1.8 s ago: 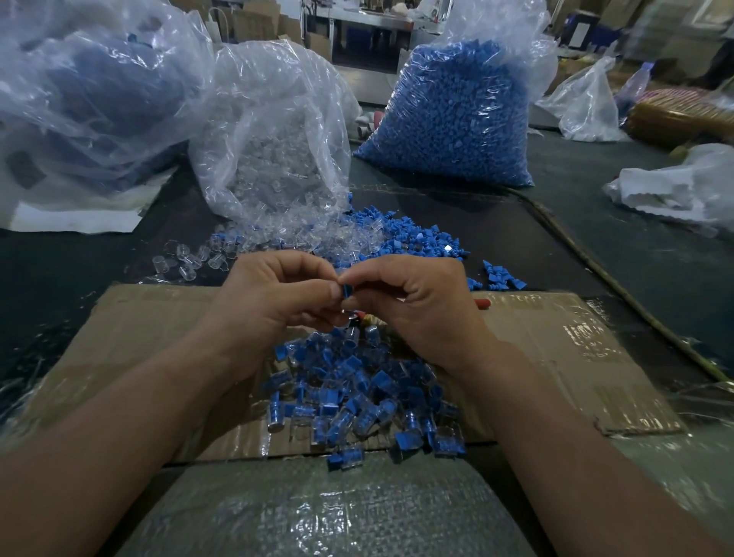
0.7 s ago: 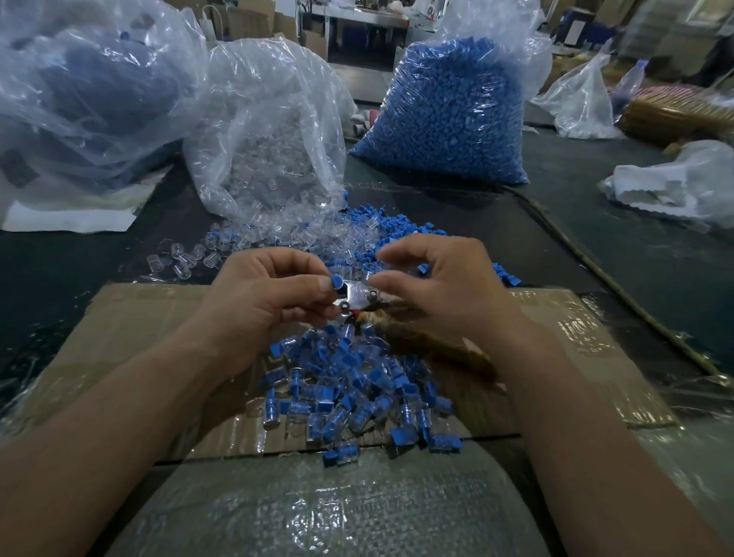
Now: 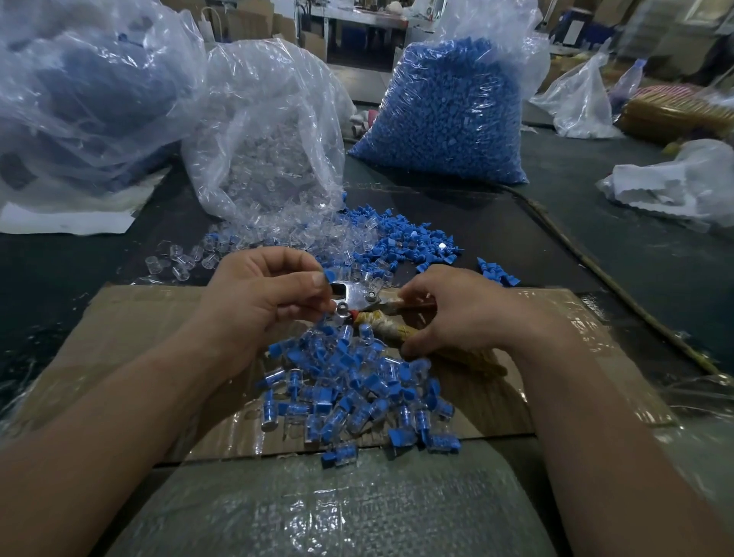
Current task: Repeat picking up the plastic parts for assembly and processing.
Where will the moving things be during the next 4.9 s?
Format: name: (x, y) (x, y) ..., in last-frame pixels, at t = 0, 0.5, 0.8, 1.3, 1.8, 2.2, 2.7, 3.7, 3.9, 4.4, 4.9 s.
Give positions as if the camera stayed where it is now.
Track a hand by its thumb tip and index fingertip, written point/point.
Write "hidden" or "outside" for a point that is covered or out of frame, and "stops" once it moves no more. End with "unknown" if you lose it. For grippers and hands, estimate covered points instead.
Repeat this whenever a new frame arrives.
cutting pliers with wrapped handles: (399, 320) (395, 300) (400, 253) (367, 278) (362, 279) (364, 278) (394, 291) (395, 312) (390, 317) stops
blue and clear plastic piece: (328, 277) (321, 270) (308, 257) (305, 252) (301, 253) (304, 252) (356, 319) hidden hidden hidden hidden
left hand: (322, 285)/(326, 282) (314, 280)/(316, 270) (305, 266)/(305, 256) (304, 263)/(303, 251) (308, 260)/(303, 255) (306, 261)/(305, 254) (351, 315)/(357, 303) (295, 268)/(299, 231) (292, 266)/(296, 231) (292, 265)/(306, 245) (313, 277)/(313, 258)
right hand: (391, 348)/(389, 298) (406, 307)/(399, 299) (387, 266)/(403, 262) (355, 292)/(369, 282) (357, 295)/(368, 286) (363, 296)/(365, 280) (395, 312)/(389, 284) (371, 317)/(387, 292) stops

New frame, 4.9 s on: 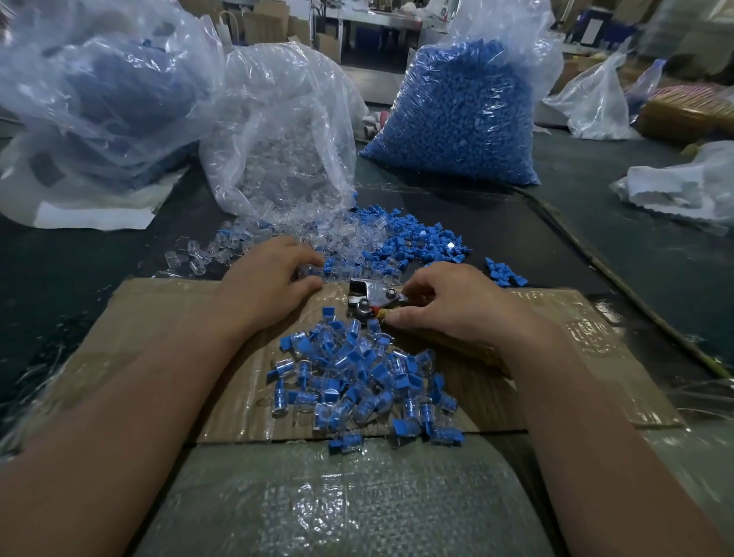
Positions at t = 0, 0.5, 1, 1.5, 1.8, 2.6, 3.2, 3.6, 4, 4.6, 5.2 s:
blue and clear plastic piece: hidden hidden hidden (349, 263) (351, 275) (364, 259) (361, 261) (358, 264) (361, 259) (361, 260) (360, 267)
left hand: (323, 274)/(324, 255) (326, 271)/(326, 261) (309, 247)/(309, 251) (348, 259)/(352, 266) (355, 268)/(357, 266) (350, 264)/(359, 252) (352, 279)/(358, 258) (357, 278)/(364, 260) (355, 275)/(364, 261) (350, 272)/(364, 264) (357, 281)/(358, 270)
right hand: (376, 311)/(395, 288) (376, 312)/(395, 288) (376, 313)/(395, 291) (339, 273)/(342, 246) (349, 270)/(350, 267) (369, 251)/(373, 256) (364, 254)/(370, 261) (356, 264)/(367, 267) (342, 268)/(360, 250) (359, 268)/(358, 225) (360, 267)/(352, 243)

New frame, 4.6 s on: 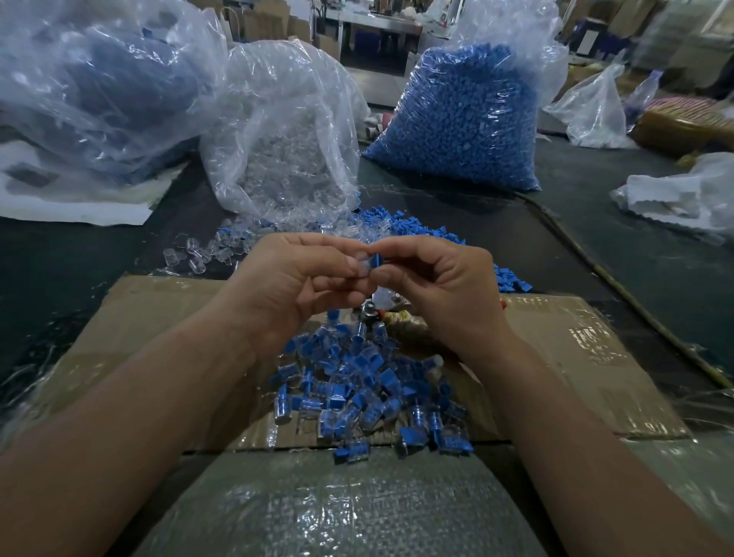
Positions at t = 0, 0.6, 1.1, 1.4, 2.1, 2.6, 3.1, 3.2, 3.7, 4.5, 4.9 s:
cutting pliers with wrapped handles: (407, 319) (407, 319) (407, 319) (422, 321) (419, 274) (401, 267) (397, 271) stops
blue and clear plastic piece: (370, 263) (369, 270) (346, 255) (345, 252) (340, 246) (339, 234) (339, 239) (338, 239) (338, 243) (335, 241) (341, 246)
left hand: (359, 275)/(374, 267) (367, 284)/(366, 273) (343, 264)/(344, 257) (341, 261)/(341, 255) (335, 252)/(337, 247) (335, 237)/(340, 233) (332, 239)/(340, 236) (332, 239)/(339, 238) (328, 245)/(335, 243) (326, 243)/(335, 240) (334, 246)/(341, 243)
right hand: (367, 271)/(368, 226) (368, 270)/(360, 244) (410, 293)/(414, 272) (425, 356)/(406, 295) (423, 287)/(425, 279) (387, 282)/(394, 275) (383, 284)/(398, 287) (385, 287)/(392, 284) (388, 292)/(390, 286) (388, 287)/(391, 281) (389, 284)/(390, 280)

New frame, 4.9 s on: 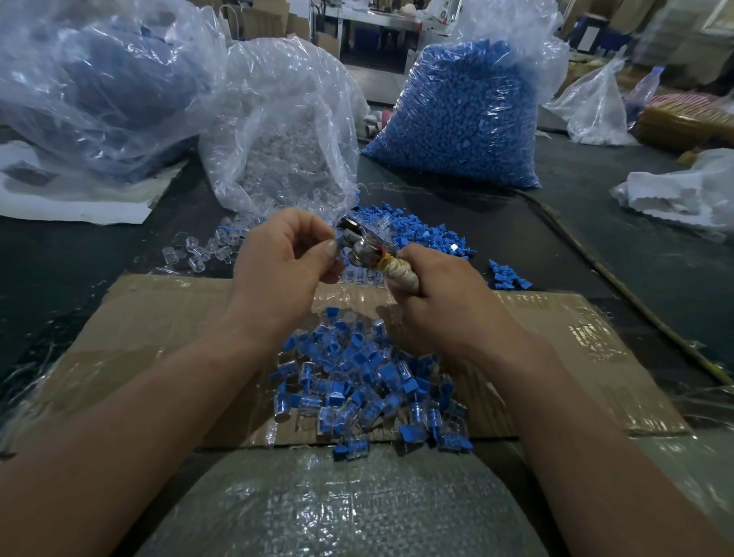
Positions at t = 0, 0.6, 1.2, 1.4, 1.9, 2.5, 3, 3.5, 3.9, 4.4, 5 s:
cutting pliers with wrapped handles: (395, 268) (393, 268) (398, 274) (395, 273) (386, 271) (406, 313) (414, 326) stops
blue and clear plastic piece: (339, 243) (336, 239) (342, 247) (338, 244) (333, 242) (382, 323) hidden hidden hidden hidden hidden
small blue plastic insert: hidden hidden hidden hidden hidden hidden hidden hidden (428, 270) (421, 249) (362, 269)
left hand: (333, 243)/(340, 240) (330, 240)/(336, 237) (335, 248)/(342, 245) (332, 244)/(341, 243) (326, 239)/(332, 238) (384, 313)/(386, 314) (283, 254)/(290, 234) (294, 249)/(300, 253) (354, 257)/(352, 255) (345, 263)/(343, 259) (355, 269)/(357, 264)
right hand: (388, 281)/(389, 277) (387, 282)/(388, 277) (388, 285)/(394, 282) (386, 285)/(386, 280) (382, 284)/(384, 279) (386, 348)/(384, 300) (417, 255)/(416, 264) (437, 251)/(434, 257) (426, 270)/(422, 259) (412, 255)/(412, 238) (350, 279)/(353, 250)

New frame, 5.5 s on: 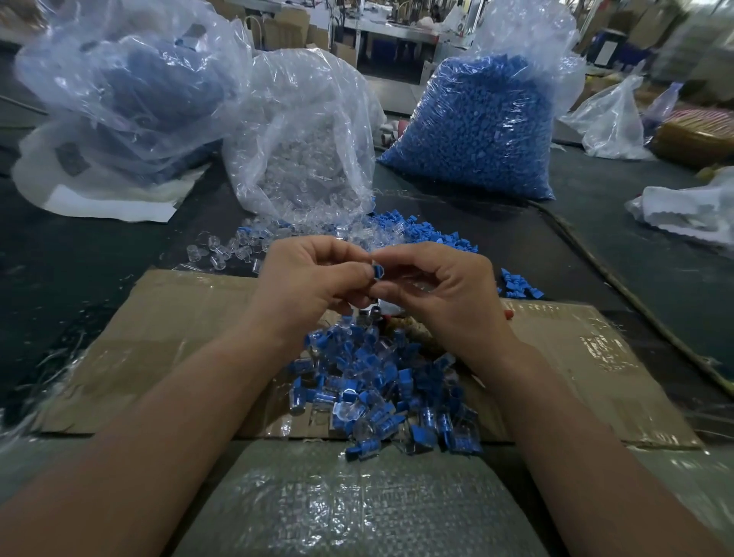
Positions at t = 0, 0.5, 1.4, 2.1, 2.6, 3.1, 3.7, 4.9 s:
cutting pliers with wrapped handles: (413, 327) (413, 327) (413, 327) (422, 320) (427, 290) (410, 268) (405, 274) (415, 282)
small clear plastic housing: (373, 272) (376, 279) (365, 269) (353, 261) (346, 254) (341, 242) (343, 243) (335, 231)
small blue plastic insert: (378, 271) (384, 279) (370, 266) (357, 257) (349, 249) (343, 237) (345, 238) (337, 227)
left hand: (372, 274)/(371, 269) (366, 278)/(375, 276) (364, 273)/(362, 273) (350, 264)/(350, 262) (345, 257)/(345, 254) (340, 244)/(342, 241) (345, 248)/(345, 244) (331, 234)/(330, 228)
right hand: (367, 285)/(365, 246) (377, 285)/(376, 257) (416, 276)/(418, 267) (429, 344)/(415, 307) (439, 306)/(435, 294) (395, 287)/(403, 277) (390, 289)/(401, 284) (408, 300)/(407, 283)

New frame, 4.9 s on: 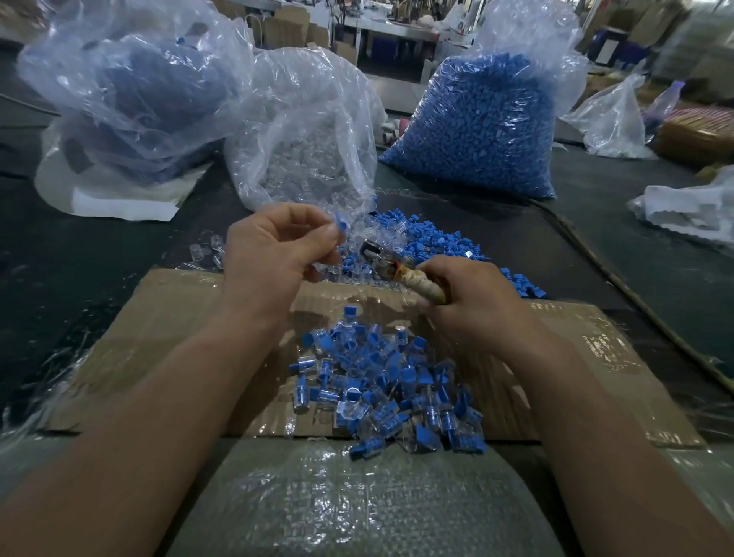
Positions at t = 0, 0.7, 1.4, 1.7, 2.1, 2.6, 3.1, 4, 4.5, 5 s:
cutting pliers with wrapped handles: (419, 281) (421, 313) (432, 323) stops
small clear plastic housing: hidden hidden hidden hidden (325, 244) (351, 251) (359, 246) (380, 260) (380, 267) (375, 268)
small blue plastic insert: hidden hidden hidden hidden (475, 291) (475, 291) (470, 287) (402, 254) (387, 264) (389, 267)
left hand: (335, 233)/(334, 227) (317, 234)/(330, 229) (328, 270)/(332, 266) (323, 268)/(329, 262) (323, 241)/(327, 223) (348, 258)/(352, 241) (362, 262)/(362, 240) (371, 268)/(384, 255) (375, 271)/(382, 260) (376, 262)/(381, 265)
right hand: (411, 299)/(410, 282) (401, 325)/(405, 290) (403, 310)/(408, 291) (404, 307)/(408, 293) (465, 257)/(459, 259) (480, 271)/(480, 268) (463, 283)/(461, 284) (400, 256)/(399, 249) (384, 270)/(384, 266) (380, 278)/(379, 249)

